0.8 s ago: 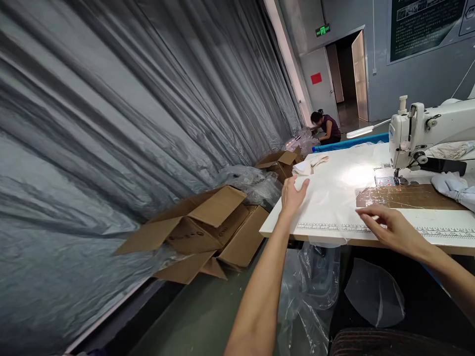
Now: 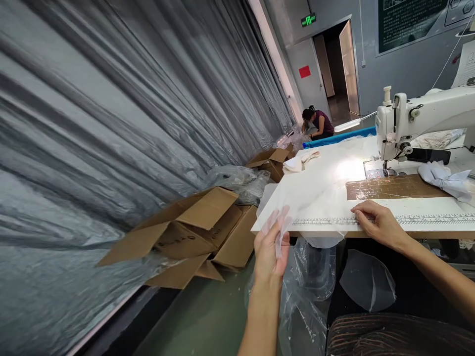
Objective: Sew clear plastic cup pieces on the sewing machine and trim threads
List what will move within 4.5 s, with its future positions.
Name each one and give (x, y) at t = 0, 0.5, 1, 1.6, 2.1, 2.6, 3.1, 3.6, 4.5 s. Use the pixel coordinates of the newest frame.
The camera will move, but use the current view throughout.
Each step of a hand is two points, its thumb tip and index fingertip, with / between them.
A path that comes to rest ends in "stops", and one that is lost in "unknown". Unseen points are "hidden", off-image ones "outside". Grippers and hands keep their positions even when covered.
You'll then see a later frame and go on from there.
clear plastic cup piece: (275, 214) (306, 259) (333, 262) (408, 267) (366, 272) (382, 250) (404, 219) (400, 202) (401, 202)
clear plastic cup piece: (367, 281) (367, 281) (367, 281) (367, 281) (367, 281) (376, 260) (391, 227) (392, 204) (391, 209)
long translucent plastic strip: (324, 216) (324, 216) (324, 216) (333, 224) (332, 226) (330, 223) (338, 242) (346, 255) (355, 238)
left hand: (282, 218)/(277, 209) (314, 243)/(302, 231) (333, 253)/(332, 242) (321, 239)/(323, 242) (332, 241)/(327, 241) (332, 236)/(330, 239) (344, 275)/(344, 282) (357, 301)/(348, 306) (321, 254)/(317, 246)
right hand: (357, 212)/(351, 216) (349, 239)/(345, 226) (348, 266)/(337, 246) (409, 232)/(403, 244) (371, 254)/(368, 263) unknown

